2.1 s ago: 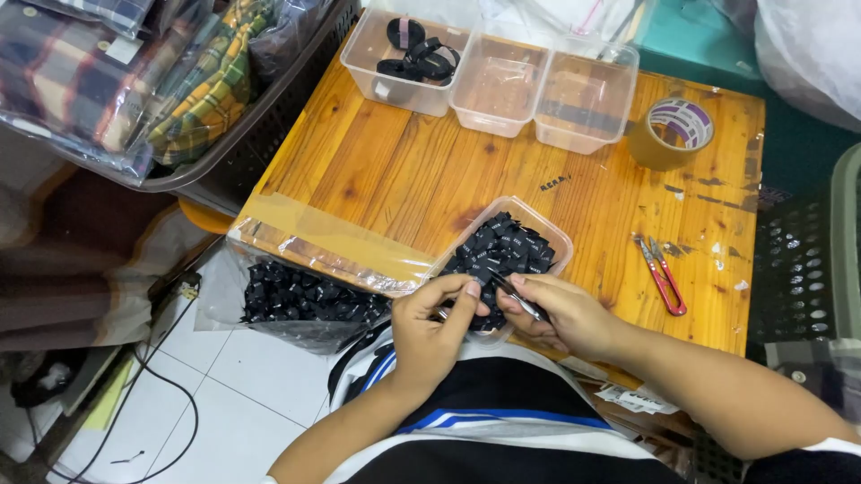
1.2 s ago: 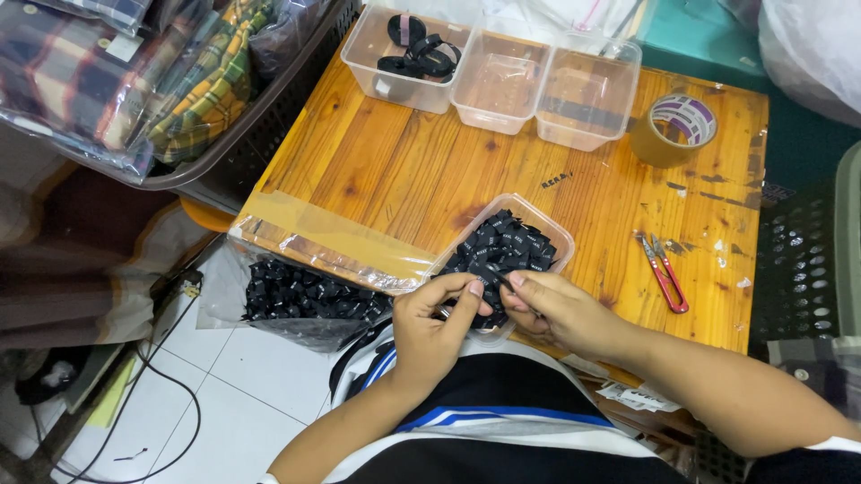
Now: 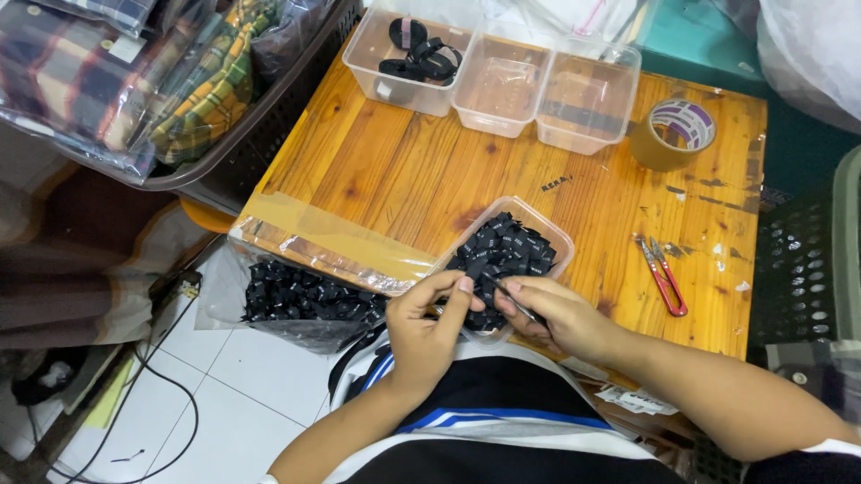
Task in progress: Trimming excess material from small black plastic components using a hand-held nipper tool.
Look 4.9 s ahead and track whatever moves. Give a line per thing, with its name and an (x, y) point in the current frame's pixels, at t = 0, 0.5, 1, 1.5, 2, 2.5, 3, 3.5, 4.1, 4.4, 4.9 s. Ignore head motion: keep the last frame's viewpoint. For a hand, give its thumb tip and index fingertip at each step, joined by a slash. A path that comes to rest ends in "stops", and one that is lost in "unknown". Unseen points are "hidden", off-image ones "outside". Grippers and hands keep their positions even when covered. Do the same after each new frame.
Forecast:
black metal thread nipper: (518, 300) (519, 301) (516, 300) (526, 285) (551, 257) (521, 300) (517, 301) (516, 301) (545, 270) (540, 280) (519, 303)
black printed label ribbon: (472, 276) (485, 283) (487, 283) (479, 293) (498, 287) (482, 279) (486, 285) (486, 286) (501, 292) (484, 280) (485, 282)
left hand: (472, 280)/(477, 279) (488, 286)/(493, 286) (490, 286)/(497, 289) (489, 291)/(494, 290) (498, 295)/(503, 296) (479, 282)/(487, 282) (491, 288)/(498, 288) (490, 288)/(497, 290) (501, 301)/(505, 296) (486, 288)/(491, 287) (487, 287)/(494, 287)
right hand: (509, 281)/(505, 317) (509, 282)/(509, 320) (507, 279)/(511, 319) (527, 270)/(513, 298) (524, 267)/(517, 261) (515, 279)/(509, 313) (507, 278)/(509, 318) (506, 282)/(514, 319) (518, 271)/(508, 268) (543, 253)/(516, 280) (511, 280)/(509, 316)

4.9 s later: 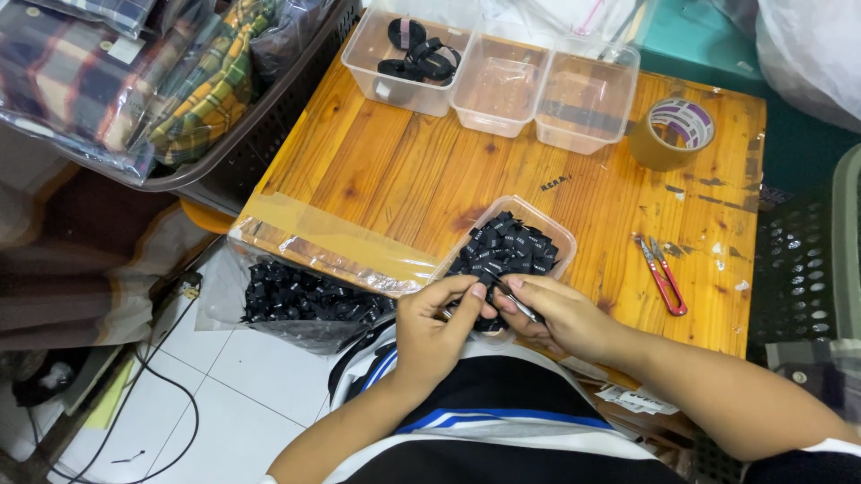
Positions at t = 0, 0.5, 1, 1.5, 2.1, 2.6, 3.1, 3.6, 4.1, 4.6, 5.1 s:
black metal thread nipper: (518, 301) (518, 298) (518, 299) (516, 299) (516, 301) (532, 282) (545, 247) (518, 301) (515, 300) (512, 301) (532, 277)
black printed label ribbon: (484, 281) (490, 282) (483, 281) (484, 282) (488, 284) (493, 298) (490, 282) (484, 283) (486, 285) (487, 286) (496, 294)
left hand: (486, 286)/(493, 285) (492, 289)/(499, 288) (485, 285)/(493, 283) (485, 285)/(492, 282) (490, 288)/(497, 288) (502, 298)/(507, 297) (492, 292)/(497, 291) (483, 287)/(491, 284) (489, 289)/(499, 289) (487, 289)/(497, 286) (504, 299)/(510, 295)
right hand: (510, 279)/(508, 315) (509, 275)/(511, 314) (508, 272)/(513, 312) (507, 277)/(514, 315) (505, 277)/(517, 316) (498, 299)/(496, 283) (539, 250)/(519, 265) (511, 277)/(513, 319) (506, 276)/(513, 315) (505, 281)/(515, 321) (503, 289)/(498, 279)

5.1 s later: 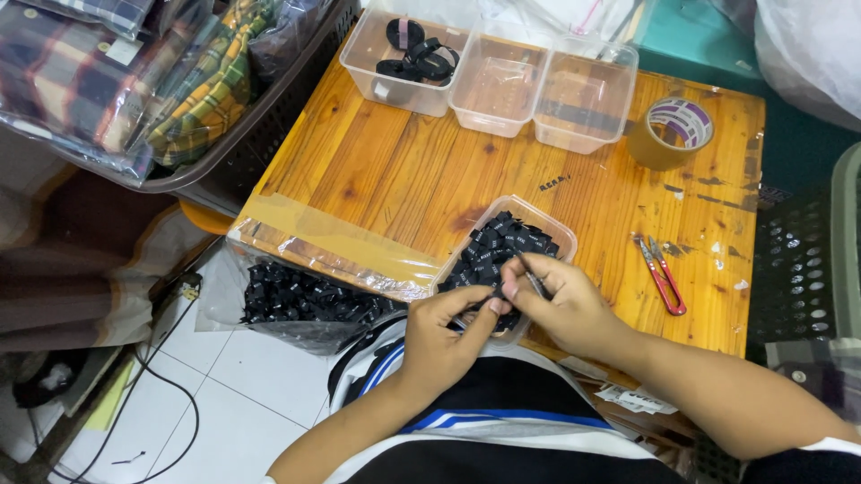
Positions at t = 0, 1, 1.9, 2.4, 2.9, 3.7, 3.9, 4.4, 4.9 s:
black metal thread nipper: (531, 277) (510, 303) (507, 303) (534, 282) (550, 248) (521, 300) (520, 300) (515, 299) (512, 300)
left hand: (504, 300)/(509, 296) (483, 286)/(492, 289) (489, 287)/(500, 298) (478, 289)/(496, 295) (495, 298)/(503, 297) (484, 286)/(494, 282) stops
right hand: (503, 290)/(497, 279) (507, 283)/(504, 324) (500, 284)/(513, 329) (512, 286)/(500, 286) (525, 267)/(520, 264) (514, 272)/(511, 311) (511, 272)/(513, 311) (506, 273)/(509, 313) (501, 277)/(513, 316)

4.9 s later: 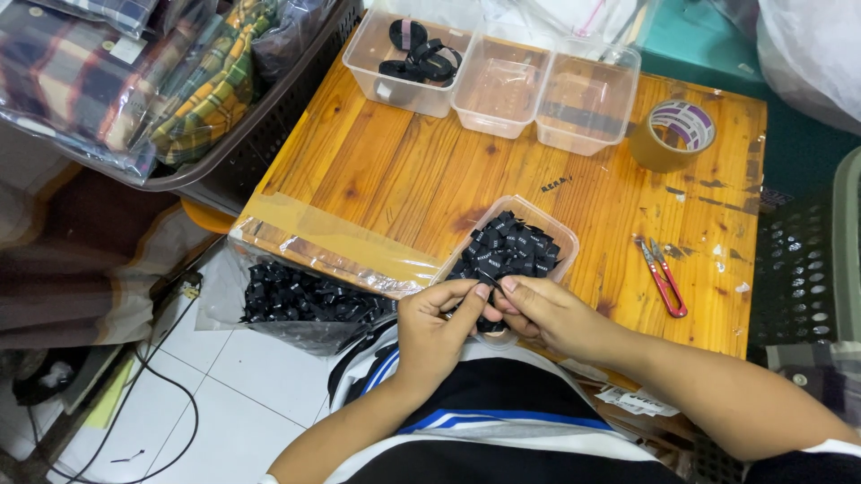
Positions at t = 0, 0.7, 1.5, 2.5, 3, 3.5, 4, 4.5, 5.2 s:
black metal thread nipper: (513, 300) (542, 266) (515, 300) (510, 303) (517, 299) (541, 278) (536, 285) (511, 301) (507, 303)
black printed label ribbon: (487, 285) (497, 288) (473, 279) (483, 287) (483, 288) (503, 302) (482, 282) stops
left hand: (487, 287)/(497, 284) (497, 297)/(500, 293) (473, 281)/(484, 278) (489, 287)/(498, 295) (488, 286)/(497, 293) (500, 311)/(508, 300) (482, 291)/(492, 289) (479, 288)/(488, 290) (486, 292)/(495, 297)
right hand: (502, 278)/(514, 317) (515, 268)/(507, 266) (510, 278)/(510, 317) (502, 281)/(509, 323) (513, 278)/(511, 316) (511, 284)/(511, 293) (539, 260)/(511, 282) (508, 284)/(500, 320) (502, 287)/(507, 329)

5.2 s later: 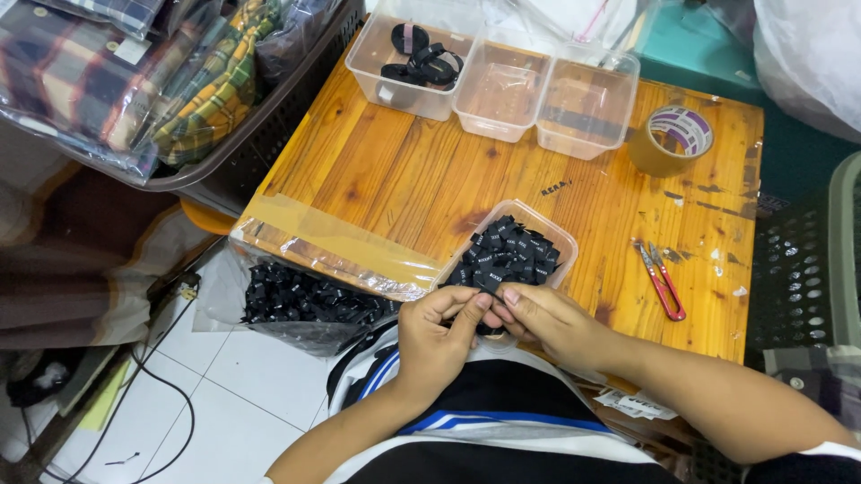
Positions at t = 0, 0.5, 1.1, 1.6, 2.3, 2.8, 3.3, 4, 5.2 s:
black metal thread nipper: (509, 305) (509, 306) (509, 303) (538, 284) (533, 302) (519, 310) (519, 321) (515, 319) (537, 287)
black printed label ribbon: (488, 289) (489, 290) (489, 293) (499, 299) (476, 282) (458, 285) (476, 298) (480, 301) (480, 293)
left hand: (488, 294)/(497, 299) (494, 294)/(502, 304) (491, 295)/(499, 301) (508, 310)/(496, 271) (472, 290)/(487, 288) (458, 289)/(474, 282) (476, 300)/(490, 301) (477, 300)/(491, 302) (477, 300)/(484, 303)
right hand: (504, 289)/(509, 331) (502, 289)/(516, 333) (510, 287)/(512, 327) (502, 288)/(495, 283) (530, 279)/(506, 306) (519, 293)/(501, 317) (515, 300)/(508, 331) (507, 300)/(506, 330) (537, 262)/(509, 286)

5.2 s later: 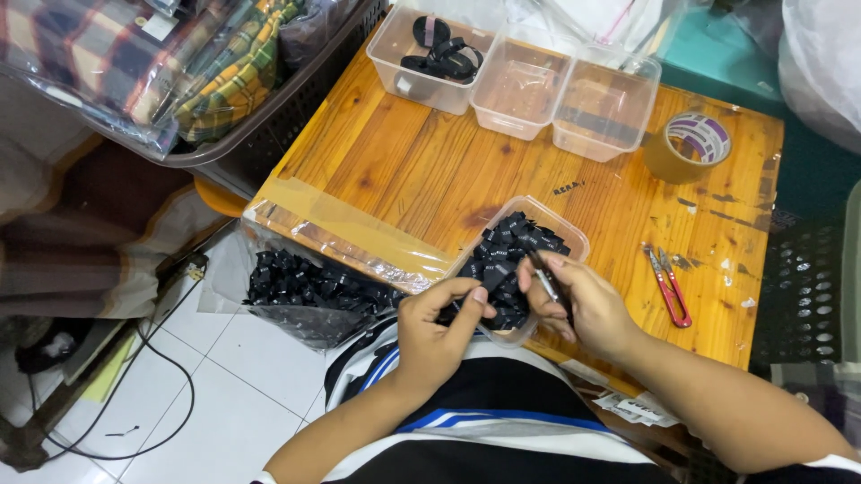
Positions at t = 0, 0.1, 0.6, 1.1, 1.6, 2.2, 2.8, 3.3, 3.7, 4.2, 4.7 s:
black metal thread nipper: (545, 281) (536, 290) (519, 306) (518, 307) (519, 307) (517, 305) (519, 307) (524, 302) (540, 282) (547, 277) (519, 306)
black printed label ribbon: (488, 282) (479, 278) (485, 286) (487, 286) (487, 286) (485, 284) (487, 285) (484, 289) (505, 301) (483, 282) (486, 286)
left hand: (485, 289)/(491, 292) (474, 284)/(483, 288) (485, 289)/(493, 287) (486, 289)/(496, 290) (488, 289)/(497, 290) (483, 287)/(494, 283) (485, 288)/(495, 286) (488, 290)/(498, 291) (508, 304)/(511, 299) (484, 289)/(492, 290) (484, 289)/(492, 285)
right hand: (546, 257)/(517, 279) (538, 272)/(517, 298) (514, 282)/(509, 320) (512, 281)/(511, 320) (511, 278)/(513, 317) (508, 279)/(513, 318) (511, 279)/(516, 315) (519, 275)/(520, 311) (507, 292)/(502, 280) (553, 252)/(520, 274) (515, 283)/(507, 318)

